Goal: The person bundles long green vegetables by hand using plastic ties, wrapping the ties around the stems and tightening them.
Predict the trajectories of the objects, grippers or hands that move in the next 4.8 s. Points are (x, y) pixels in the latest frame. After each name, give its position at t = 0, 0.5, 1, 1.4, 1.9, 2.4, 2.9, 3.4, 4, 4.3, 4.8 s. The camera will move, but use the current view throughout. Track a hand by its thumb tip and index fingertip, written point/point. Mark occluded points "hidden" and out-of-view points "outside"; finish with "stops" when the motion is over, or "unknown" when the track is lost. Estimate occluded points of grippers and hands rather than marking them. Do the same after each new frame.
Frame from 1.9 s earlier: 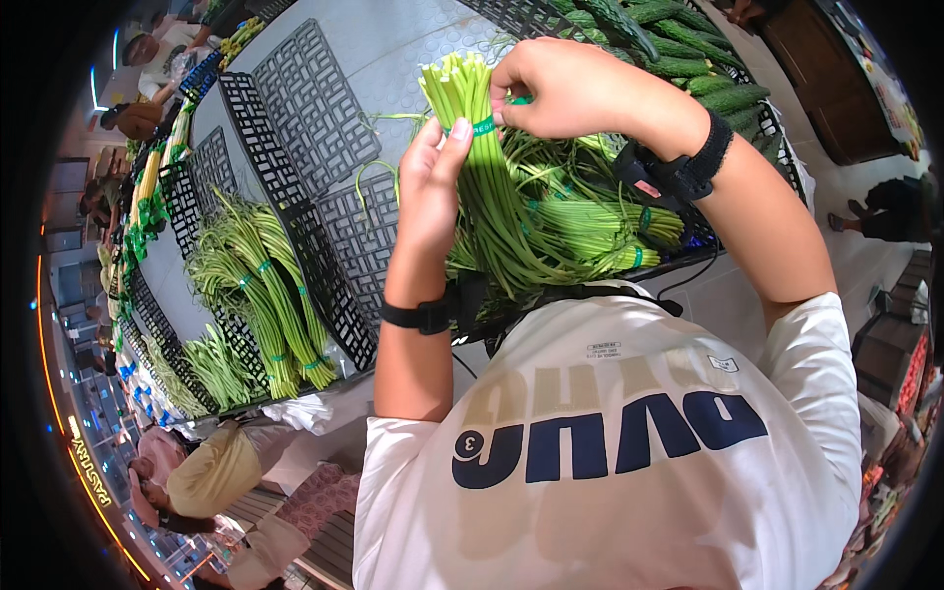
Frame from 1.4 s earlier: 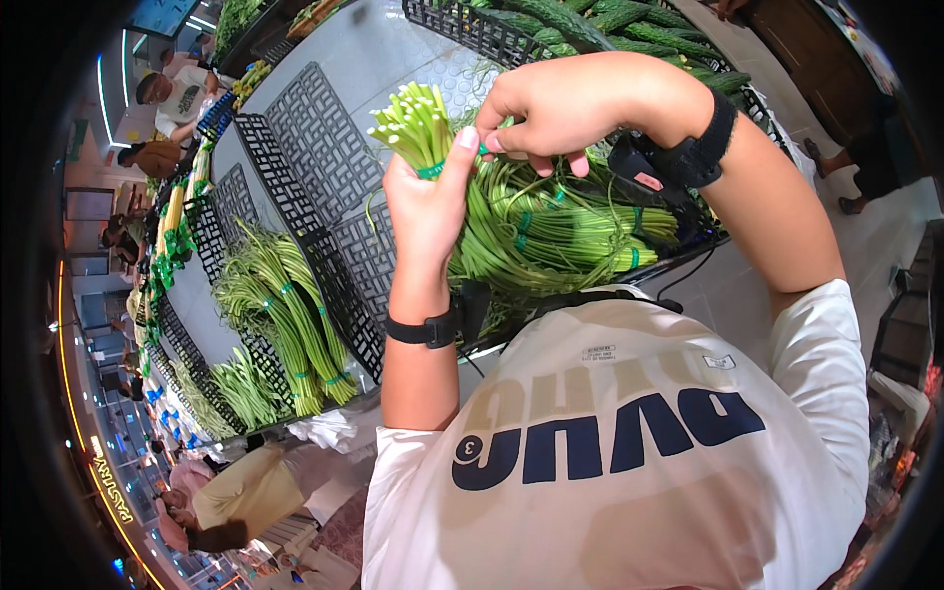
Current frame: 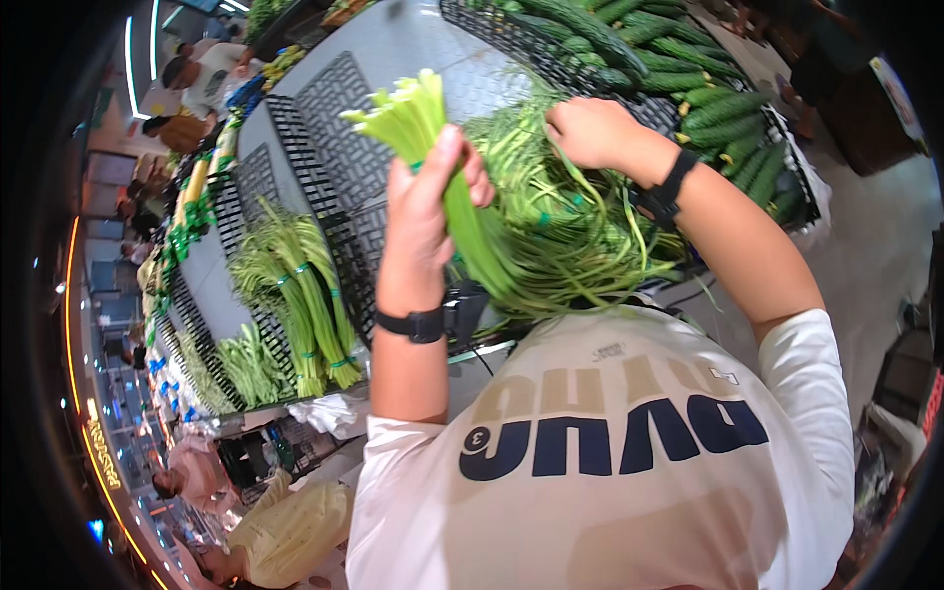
bundle of green garlic scapes: (472, 229) (493, 212) (505, 196) (514, 200) (509, 196) stops
roll of green tape: hidden hidden (566, 147) (554, 182) (563, 155) (562, 184) (569, 183) (567, 181) (556, 188) (540, 192) (547, 177)
left hand: (439, 133)/(468, 145) (427, 97)/(482, 122) (459, 86)/(510, 115) (493, 95)/(510, 119) (482, 104)/(503, 121) (473, 103)/(507, 130) (465, 111)/(509, 130) (468, 107)/(507, 130) (474, 109)/(505, 124) (458, 111)/(504, 120) (445, 114)/(503, 106)
right hand: (558, 135)/(569, 139) (694, 62)/(698, 60) (519, 144)/(526, 134) (530, 140)/(534, 151) (534, 134)/(531, 126) (534, 143)/(526, 120) (531, 144)/(526, 138) (536, 142)/(533, 140) (528, 138)/(529, 153) (513, 153)/(523, 154) (521, 132)/(524, 148)

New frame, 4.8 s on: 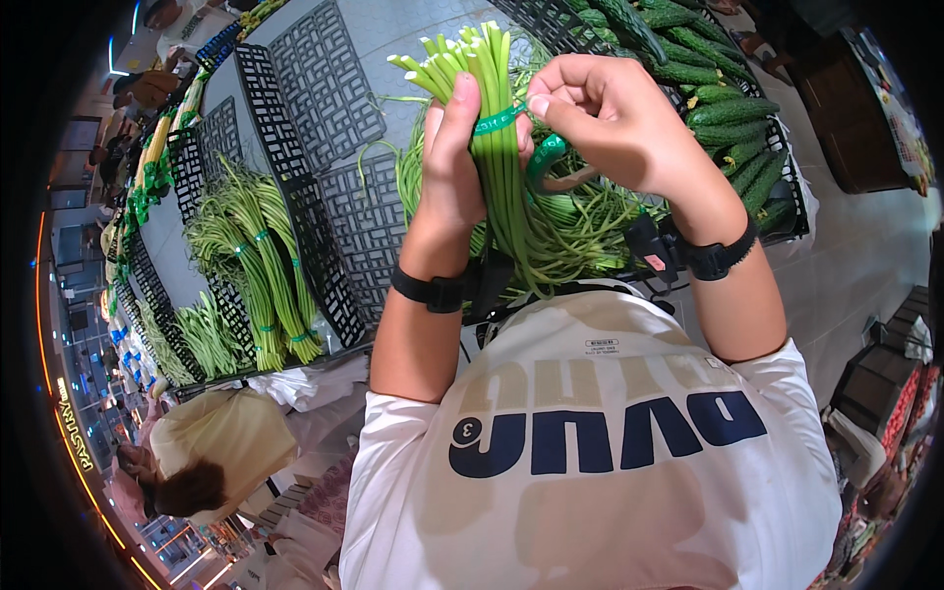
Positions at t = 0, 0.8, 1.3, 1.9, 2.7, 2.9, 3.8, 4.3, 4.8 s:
bundle of green garlic scapes: (503, 180) (482, 199) (502, 235) (427, 214) (216, 296) (220, 287) (213, 302) (242, 302) (261, 181)
roll of green tape: (559, 162) (569, 176) hidden hidden hidden hidden hidden hidden (436, 226)
left hand: (446, 72)/(512, 72) (407, 97)/(521, 64) (436, 177)/(532, 127) (422, 181)/(375, 143) (215, 311)/(212, 266) (200, 281)/(203, 270) (201, 324)/(204, 266) (265, 291)/(263, 279) (307, 211)/(315, 182)
right hand: (537, 106)/(535, 124) (501, 160)/(521, 134) (505, 163)/(505, 132) (445, 263)/(417, 186) (287, 308)/(271, 278) (284, 304)/(270, 269) (285, 338)/(275, 307) (305, 325)/(281, 272) (414, 186)/(430, 162)

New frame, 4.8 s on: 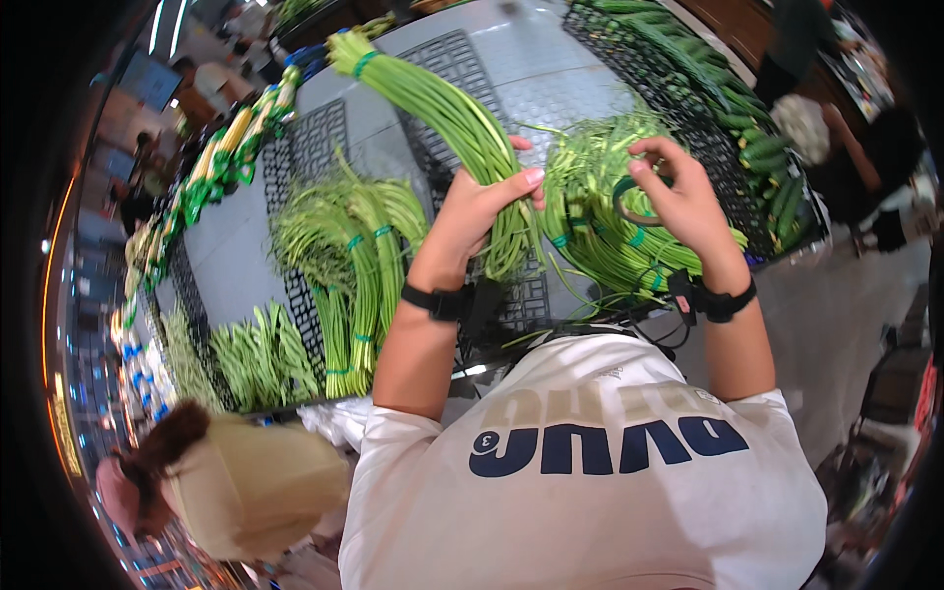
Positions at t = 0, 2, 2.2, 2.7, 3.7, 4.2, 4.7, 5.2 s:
bundle of green garlic scapes: (475, 140) (591, 184) (594, 181) (592, 178) (582, 184) stops
roll of green tape: (639, 201) hidden hidden (640, 262) hidden hidden (625, 254) (617, 253)
left hand: (535, 171)/(528, 155) (587, 203)/(604, 191) (585, 185)/(610, 175) (598, 170)/(615, 190) (593, 181)/(590, 188) (595, 178)/(607, 182) (584, 161)/(605, 174) (594, 172)/(603, 172)
right hand: (632, 165)/(633, 154) (612, 218)/(617, 210) (611, 222)/(615, 213) (613, 217)/(613, 232) (604, 221)/(612, 201) (613, 227)/(623, 224) (609, 230)/(616, 227) (600, 229)/(618, 233)

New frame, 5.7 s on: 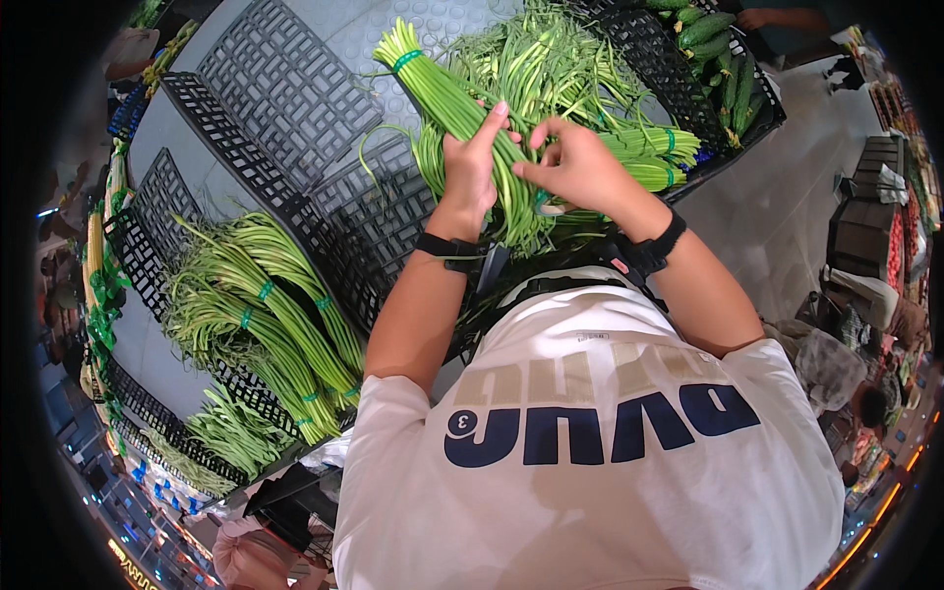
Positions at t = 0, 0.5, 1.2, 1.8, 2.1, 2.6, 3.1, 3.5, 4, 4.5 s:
bundle of green garlic scapes: (479, 130) (483, 138) (437, 90) (399, 179) (396, 152) (407, 160) (372, 157) (408, 202) (394, 155) (446, 140)
roll of green tape: (552, 201) hidden hidden hidden (591, 225) (566, 283) (570, 282) (574, 282) (575, 272) (577, 262)
left hand: (497, 107)/(497, 108) (478, 104)/(490, 101) (482, 88)/(448, 40) (429, 161)/(392, 66) (489, 100)/outside (354, 76)/(448, 63) (344, 35)/(358, 45) (263, 73)/(364, 103) outside/(322, 4) (405, 6)/(436, 29)
right hand: (516, 171)/(534, 152) (543, 189)/(558, 178) (499, 201)/(483, 141) (509, 238)/(504, 169) (521, 273)/(533, 90) (501, 297)/(496, 216) (461, 283)/(476, 208) (530, 302)/(502, 250) (610, 155)/(635, 95) (523, 269)/(500, 223)

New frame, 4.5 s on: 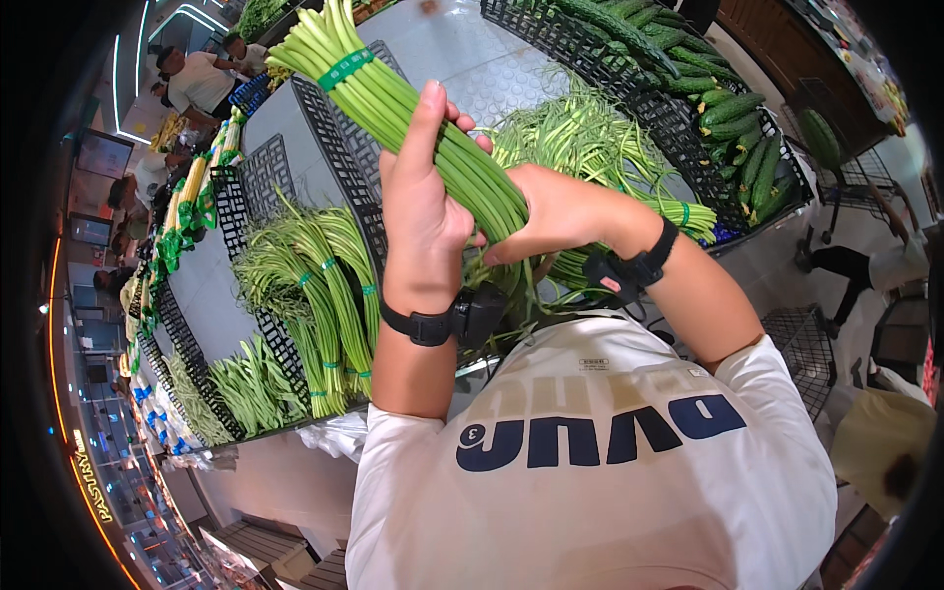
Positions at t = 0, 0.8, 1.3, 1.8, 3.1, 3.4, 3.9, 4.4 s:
bundle of green garlic scapes: (450, 162) (464, 184) (481, 150) (485, 140) (428, 302) (423, 301) (416, 285) (383, 248)
roll of green tape: (541, 268) (555, 251) (563, 241) hidden hidden (478, 410) (494, 374) (513, 330)
left hand: (428, 91)/(446, 102) (470, 149)/(457, 137) (499, 140)/(513, 148) (498, 126)/(510, 114) (456, 328)/(456, 319) (443, 317)/(464, 316) (436, 293)/(453, 284) (409, 268)/(413, 252)
right hand: (496, 261)/(491, 232) (562, 281)/(578, 226) (521, 225)/(551, 211) (538, 190)/(557, 191) (474, 393)/(503, 351) (457, 385)/(481, 362) (444, 346)/(457, 326) (463, 251)/(525, 279)

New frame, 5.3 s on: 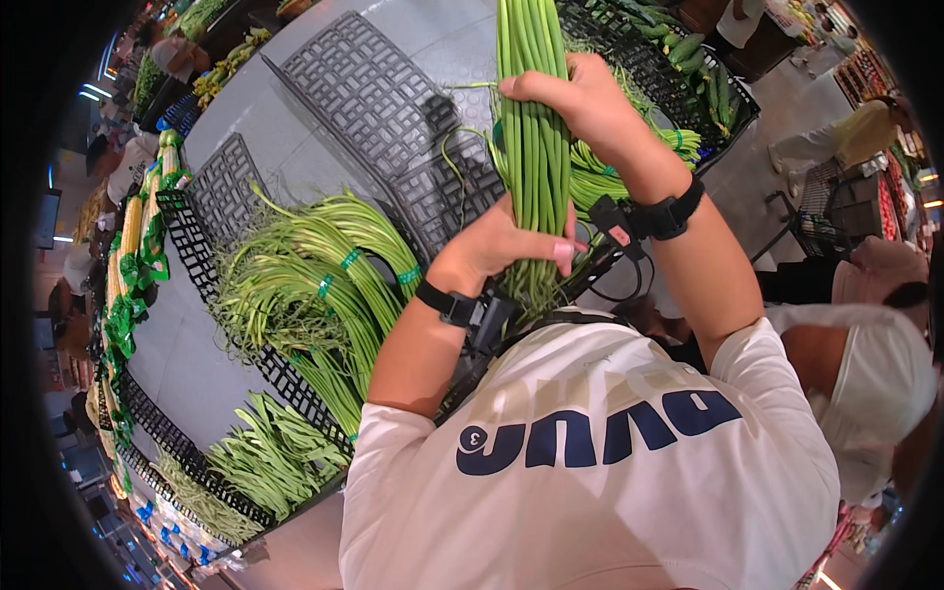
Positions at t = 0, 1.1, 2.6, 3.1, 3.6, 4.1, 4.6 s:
bundle of green garlic scapes: (537, 147) (546, 96) (628, 141) (594, 183) (614, 165) (606, 163) (626, 180)
roll of green tape: hidden (625, 119) (694, 106) (632, 167) (651, 165) (669, 185) (687, 184)
left hand: (569, 250)/(568, 228) (601, 128)/(576, 111) (662, 156)/(651, 160) (615, 160)/(612, 163) (647, 160)/(644, 162) (637, 159)/(636, 162) (654, 184)/(646, 191)
right hand: (507, 86)/(510, 96) (628, 101)/(607, 111) (711, 119)/(689, 82) (660, 179)/(643, 165) (681, 186)/(678, 179) (692, 181)/(691, 173) (679, 164)/(673, 164)

